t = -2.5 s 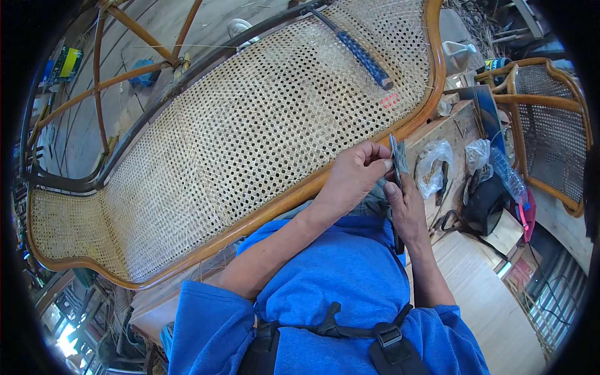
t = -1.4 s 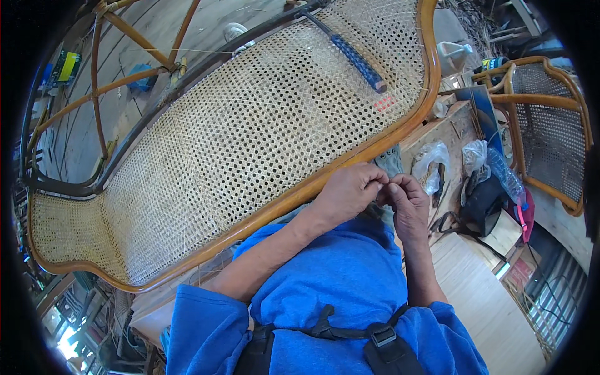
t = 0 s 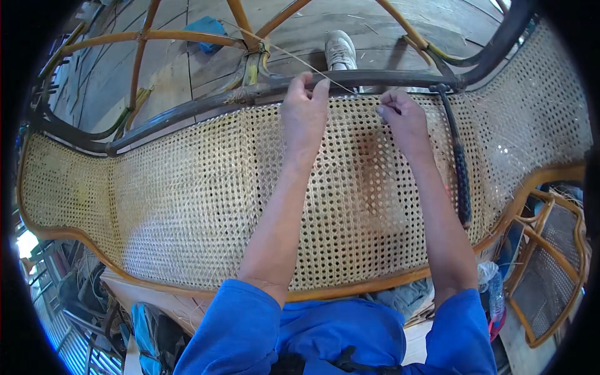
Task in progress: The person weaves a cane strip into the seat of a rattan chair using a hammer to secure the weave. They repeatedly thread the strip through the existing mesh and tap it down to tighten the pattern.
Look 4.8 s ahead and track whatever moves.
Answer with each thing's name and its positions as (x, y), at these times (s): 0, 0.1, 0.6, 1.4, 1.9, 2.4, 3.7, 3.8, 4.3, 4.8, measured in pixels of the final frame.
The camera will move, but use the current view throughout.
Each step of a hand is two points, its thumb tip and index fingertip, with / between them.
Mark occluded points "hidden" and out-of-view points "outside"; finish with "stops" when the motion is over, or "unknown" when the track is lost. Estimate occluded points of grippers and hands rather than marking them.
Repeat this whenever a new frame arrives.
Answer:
hammer with patterned blue-black grip: (458, 150) (458, 150) (458, 150) (458, 150) (458, 150) (458, 150) (402, 151) (411, 143) (402, 150) (405, 141)
long thin cane strip: (295, 58) (297, 61) (306, 57) (310, 59) (313, 60) (311, 64) (314, 70) (310, 68) (308, 70) (306, 71)
left hand: (324, 83)/(312, 80) (332, 77)/(323, 75) (329, 74)/(326, 73) (340, 81)/(338, 78) (339, 82)/(337, 81) (331, 84)/(328, 83) stops
right hand: (379, 110)/(380, 105) (371, 97)/(372, 92) (366, 93)/(368, 85) (369, 97)/(362, 92) (368, 99)/(362, 93) (366, 96)/(361, 92) (401, 155)/(401, 156) (408, 155)/(411, 147) (395, 156)/(405, 154) (397, 147)/(407, 144)

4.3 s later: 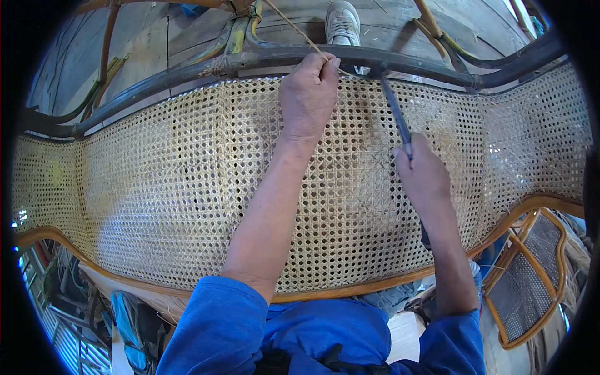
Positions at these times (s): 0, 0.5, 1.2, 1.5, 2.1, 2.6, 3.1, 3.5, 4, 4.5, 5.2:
hammer with patterned blue-black grip: (408, 148) (415, 141) (446, 147) stops
long thin cane strip: (309, 41) (307, 41) (276, 46) stops
bunch of short cane pieces: hidden hidden (351, 103) (361, 105) (358, 113) (365, 114) (372, 116) (377, 117) hidden hidden hidden
left hand: (336, 61)/(330, 60) (335, 62)/(330, 60) (298, 66)/(369, 71) (298, 72)/(372, 70) (314, 65)/(386, 82) (373, 87)/(386, 106) (395, 102)/(395, 98) (359, 78)/(380, 96) (336, 63)/(390, 99) (375, 80)/(383, 97) (388, 98)/(386, 112)
right hand: (398, 153)/(409, 151) (404, 146)/(415, 143) (443, 135)/(450, 122) (389, 108)/(386, 95) (375, 109)/(374, 99) (395, 92)/(393, 84) (402, 97)/(402, 91) (404, 104)/(399, 98) (393, 108)/(394, 99) (412, 102)/(408, 94) (397, 110)/(395, 104)

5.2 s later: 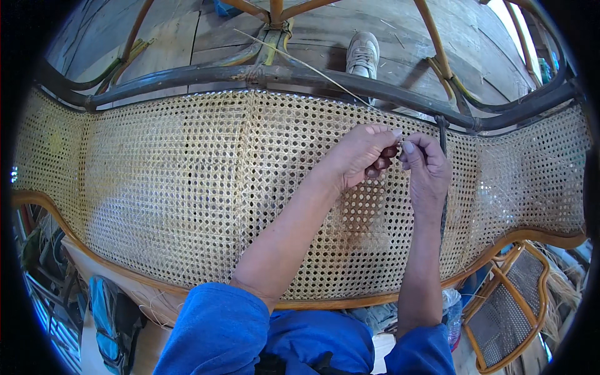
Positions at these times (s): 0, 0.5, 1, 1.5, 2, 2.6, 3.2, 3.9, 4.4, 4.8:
long thin cane strip: (307, 66) (307, 66) (323, 59) (325, 74) (343, 64) (362, 65) (365, 67) (373, 79) (315, 87) (306, 83)
left hand: (400, 132)/(397, 144) (344, 92)/(345, 104) (348, 83)/(342, 83) (348, 96)/(342, 100) (357, 88)/(354, 89) (374, 101)/(372, 101) (375, 106)/(373, 106) (363, 103)/(360, 99) (353, 99)/(345, 95) (362, 102)/(354, 98)
right hand: (407, 144)/(405, 138) (391, 111)/(393, 102) (386, 111)/(385, 102) (385, 111)/(383, 104) (383, 110)/(384, 102) (383, 111)/(381, 101) (382, 114)/(379, 105) (383, 116)/(376, 109) (382, 117)/(375, 105) (361, 124)/(363, 112)

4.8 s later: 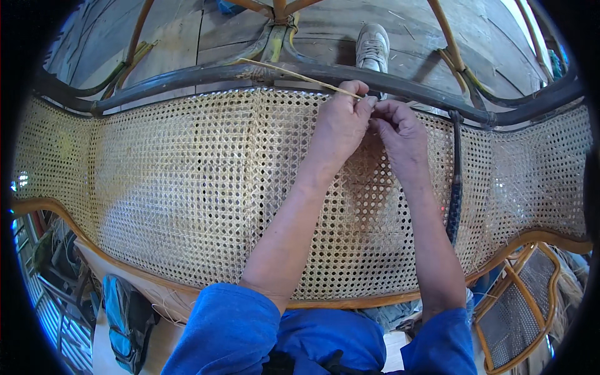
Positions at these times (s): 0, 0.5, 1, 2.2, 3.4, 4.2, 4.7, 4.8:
long thin cane strip: (311, 80) (317, 76) (342, 82) (336, 80) (319, 82) (320, 80) (331, 76) (324, 75)
right hand: (370, 121)/(373, 107) (378, 124)/(374, 108) (373, 123)/(369, 112) (387, 104)/(389, 97) (386, 109)/(383, 100) (392, 110)/(385, 99) (399, 109)/(397, 89) (437, 126)/(449, 105)

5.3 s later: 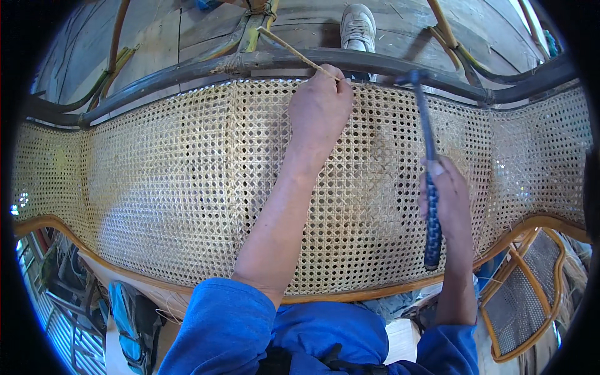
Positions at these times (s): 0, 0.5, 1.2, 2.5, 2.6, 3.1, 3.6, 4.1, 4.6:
hammer with patterned blue-black grip: (432, 165) (414, 157) (421, 150) (427, 150) (436, 155) (412, 150) (406, 151) (403, 154) (423, 160)
long thin cane strip: (305, 59) (309, 62) (306, 61) (321, 46) (317, 47) (352, 59) (342, 53) (325, 53) (299, 57)
right hand: (432, 165)/(421, 163) (409, 160)/(411, 156) (415, 161)/(414, 151) (418, 158)/(426, 152) (422, 159)/(430, 156) (404, 155)/(410, 147) (397, 154)/(406, 163) (394, 154)/(402, 166) (413, 158)/(413, 164)

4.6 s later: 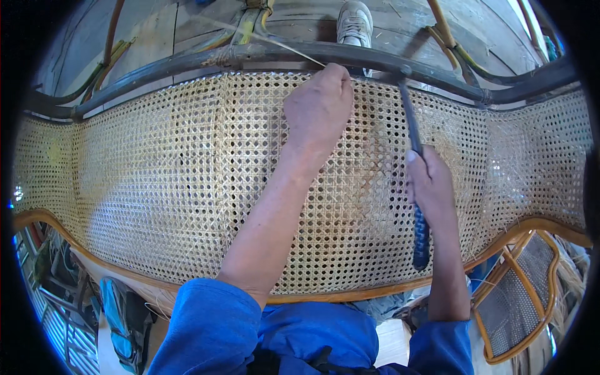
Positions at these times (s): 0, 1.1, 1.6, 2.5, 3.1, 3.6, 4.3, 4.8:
hammer with patterned blue-black grip: (417, 157) (454, 162) stops
long thin cane strip: (292, 51) (239, 63) (258, 60) (290, 57) stops
left hand: (348, 82)/(342, 78) (341, 72)/(330, 67) (345, 73)/(334, 72) (297, 11)/(286, 24) (281, 86)/(338, 93) (342, 122)/(341, 96) (364, 126)/(367, 126) (364, 134)/(367, 131)
right hand: (407, 155)/(407, 162) (364, 100)/(368, 81) (363, 99)/(366, 82) (381, 97)/(389, 74) (383, 142)/(387, 128) (353, 129)/(353, 111) (380, 123)/(374, 116) (383, 130)/(379, 127)

